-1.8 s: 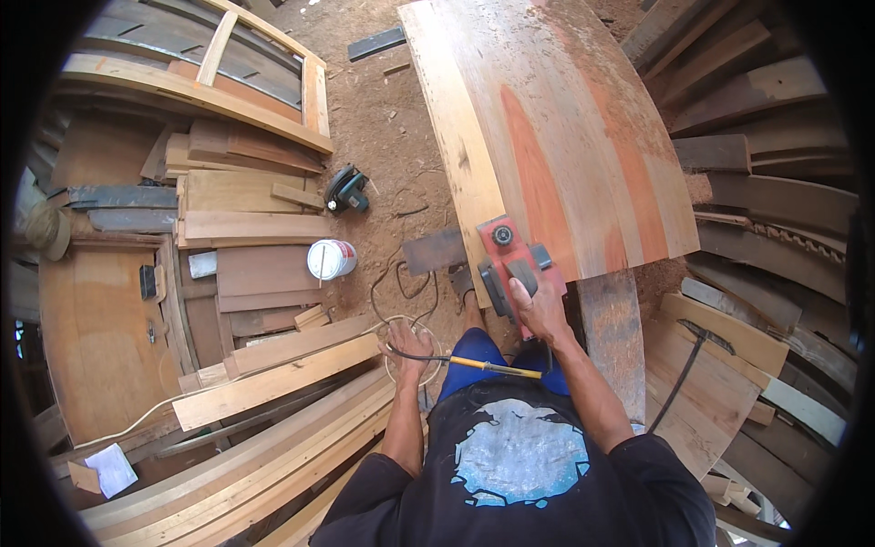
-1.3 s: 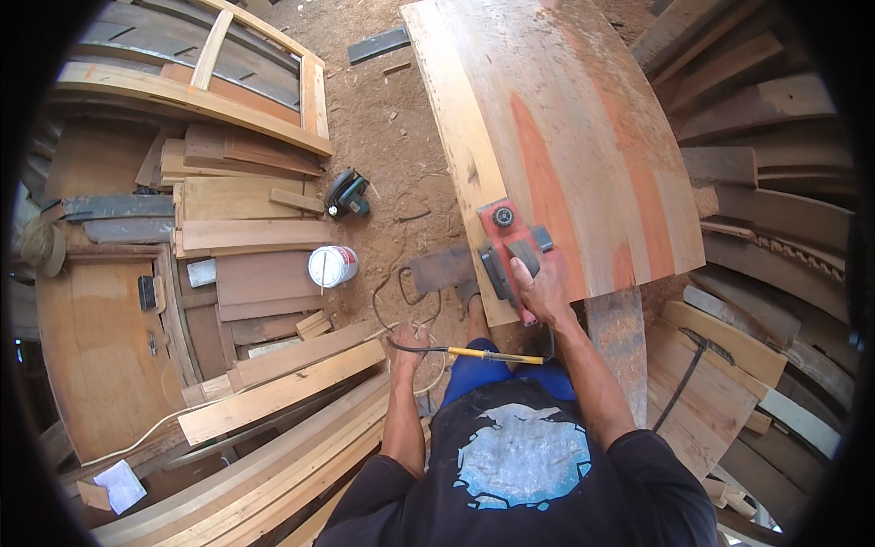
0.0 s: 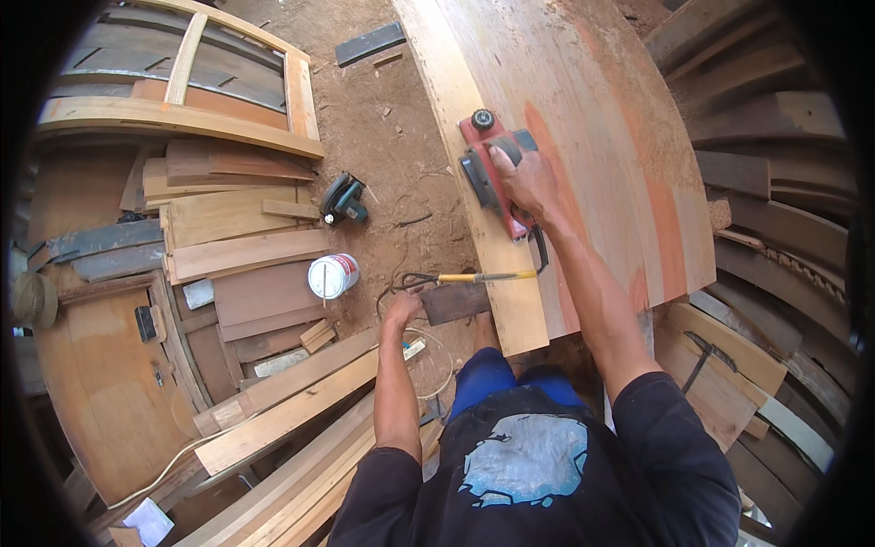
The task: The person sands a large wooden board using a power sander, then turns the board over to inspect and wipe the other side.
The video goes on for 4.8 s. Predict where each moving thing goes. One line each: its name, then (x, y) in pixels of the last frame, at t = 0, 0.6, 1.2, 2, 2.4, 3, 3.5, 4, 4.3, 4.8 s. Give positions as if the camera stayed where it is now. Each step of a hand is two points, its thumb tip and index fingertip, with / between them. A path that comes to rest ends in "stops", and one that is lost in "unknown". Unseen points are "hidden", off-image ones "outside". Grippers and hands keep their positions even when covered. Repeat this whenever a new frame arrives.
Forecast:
red electric planer/sander with cord: (496, 170) (484, 126) (468, 87) (455, 54) (447, 38) (433, 12) outside (501, 67) (536, 122) (552, 249)
left hand: (419, 292)/(422, 284) (534, 301)/(527, 266) (520, 214)/(493, 179) (507, 155)/(471, 125) (503, 136)/(467, 113) (510, 144)/(472, 120) (514, 142)/(477, 121) (505, 140)/(472, 113) (493, 150)/(471, 117) (409, 315)/(392, 296)
right hand: (494, 152)/(512, 165) (479, 104)/(500, 124) (459, 63)/(479, 78) (445, 30)/(467, 45) (436, 12)/(457, 28) outside/(442, 2) outside (520, 48)/(510, 58) (558, 109)/(547, 121) (563, 244)/(555, 246)

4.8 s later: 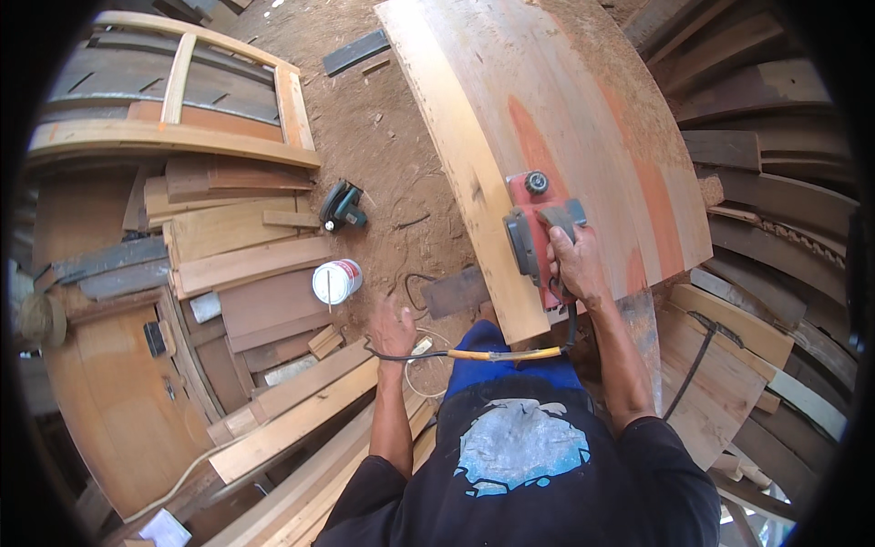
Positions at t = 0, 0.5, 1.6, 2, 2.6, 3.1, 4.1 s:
red electric planer/sander with cord: (543, 234) (542, 328) (512, 289) (498, 252) (474, 182) (458, 135) (425, 72)
left hand: (411, 313)/(393, 295) (469, 367)/(452, 350) (433, 338)/(412, 328) unknown
right hand: (553, 228)/(546, 231) (546, 342)/(545, 329) (512, 297)/(523, 282) (494, 252)/(507, 242) (467, 169)/(482, 171) (447, 117)/(470, 131) (412, 52)/(442, 65)

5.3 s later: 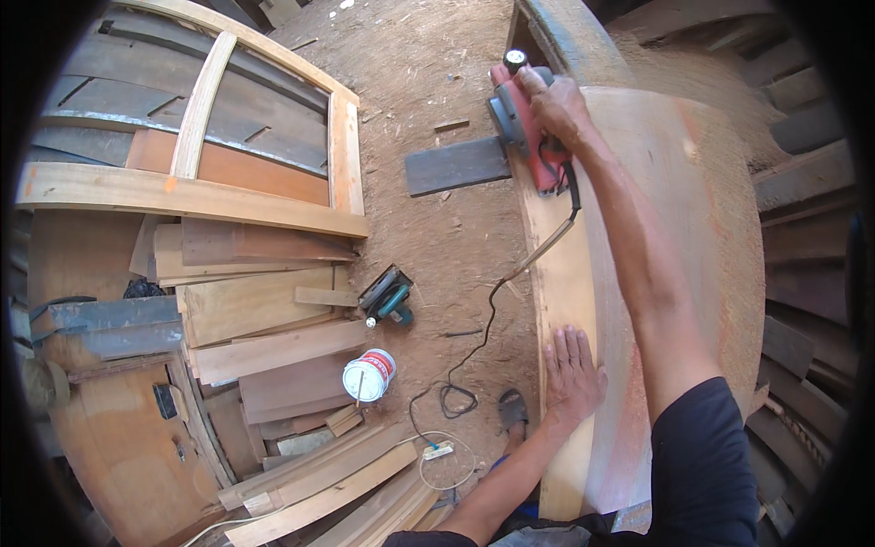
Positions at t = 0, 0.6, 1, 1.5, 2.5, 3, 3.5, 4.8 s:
red electric planer/sander with cord: (528, 122) (583, 206) (627, 385) (602, 493) (552, 531) (553, 511) (553, 478) (552, 324)
left hand: (602, 371)/(576, 332) (602, 364)/(576, 325) (581, 360)/(573, 323) (462, 487)/(447, 471) (482, 500)/(467, 483) (468, 485)/(454, 469) (458, 474)/(443, 458) (566, 459)/(566, 444)
right hand: (525, 71)/(539, 95) (614, 171)/(593, 185) (655, 381)/(634, 366) (614, 499)/(604, 485) outside/(554, 526) (547, 527)/(555, 502) (548, 491)/(560, 462) (556, 312)/(560, 298)

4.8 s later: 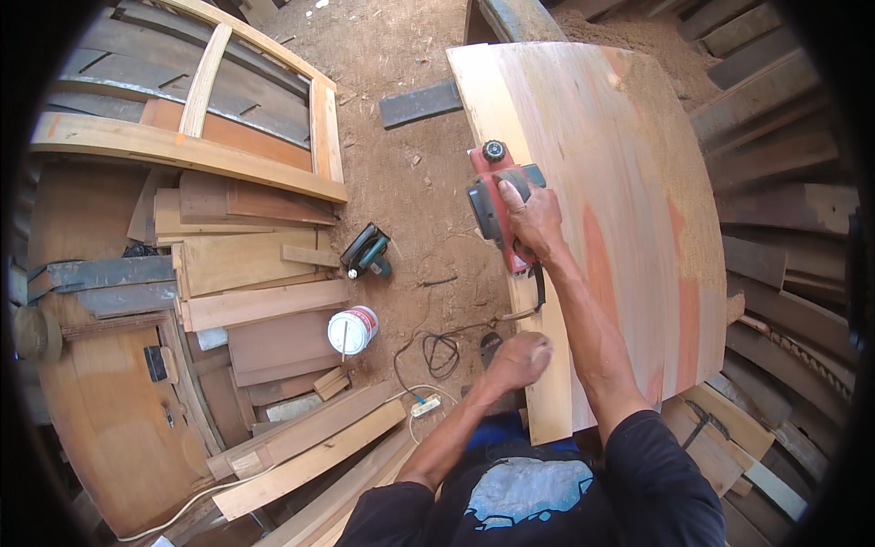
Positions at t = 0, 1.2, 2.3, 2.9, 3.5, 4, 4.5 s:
red electric planer/sander with cord: (503, 201) (462, 73) (675, 381) (682, 483) (658, 483) (650, 477) (647, 477)
left hand: (546, 351)/(543, 339) (563, 276)/(538, 243) (466, 357)/(436, 335) (519, 444)/(504, 433) (544, 394)/(526, 358) stops
right hand: (503, 183)/(508, 185) (460, 40)/(474, 63) (666, 351)/(652, 339) (667, 455)/(666, 443) (640, 464)/(642, 451) (639, 454)/(635, 456) (637, 453)/(635, 459)

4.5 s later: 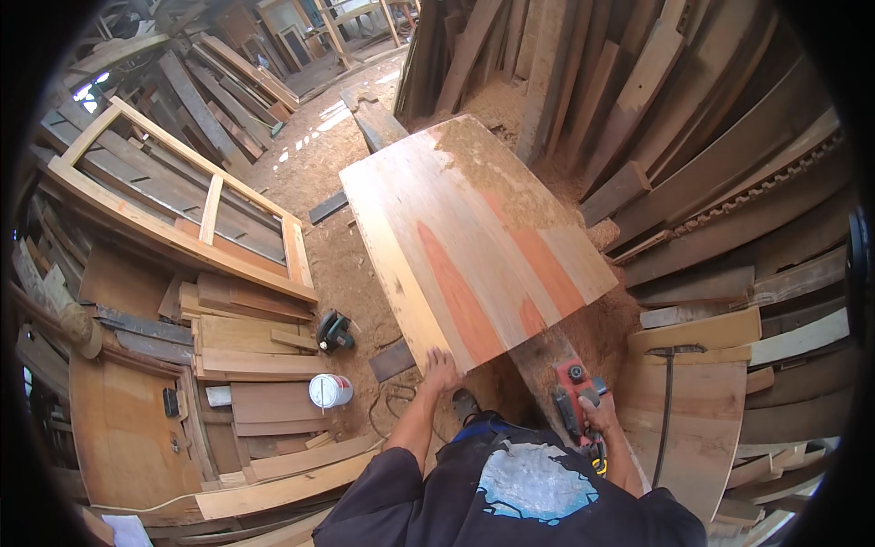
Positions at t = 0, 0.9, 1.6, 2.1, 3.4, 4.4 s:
large wooden board with reddish streaks: (472, 241) (476, 249) (457, 257) (409, 270) (525, 202) (438, 244)
left hand: (463, 375)/(442, 351) (414, 315)/(394, 316) (365, 299)/(376, 308) (302, 305)/(313, 306) (520, 87)/(538, 99) (457, 115)/(508, 99)
right hand: (580, 401)/(585, 410) (586, 329)/(594, 339) (544, 331)/(552, 341) (506, 368)/(505, 381) (572, 299)/(554, 294) (566, 332)/(556, 333)

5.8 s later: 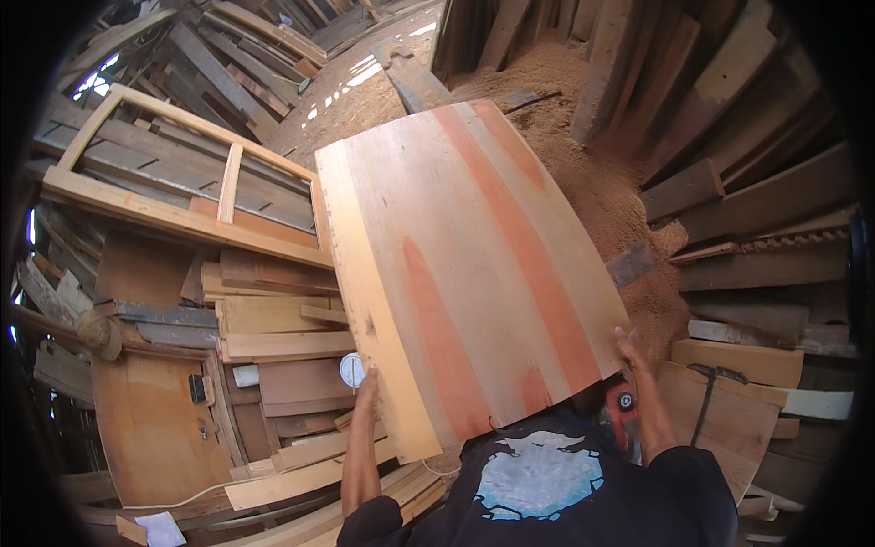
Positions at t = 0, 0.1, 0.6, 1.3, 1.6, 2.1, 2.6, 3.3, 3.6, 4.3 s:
large wooden board with reddish streaks: (465, 267) (491, 260) (495, 258) (493, 260) (493, 260) (493, 260) (493, 260) (493, 260) (493, 260) (498, 251)
left hand: (375, 361)/(390, 364) (398, 364)/(415, 369) (419, 369)/(428, 377) (496, 349)/(469, 326) (532, 279)/(520, 248) (476, 176)/(455, 161) (395, 204)/(372, 199) (565, 335)/(555, 304) (516, 391)/(510, 361) (448, 400)/(451, 406)
right hand: (622, 329)/(634, 327) (635, 324)/(646, 324) (645, 321)/(659, 316) (560, 300)/(585, 273) (562, 274)/(579, 247) (577, 273)/(590, 250) (579, 272)/(591, 249) (578, 265)/(590, 241) (577, 328)/(584, 296) (584, 360)/(589, 331)

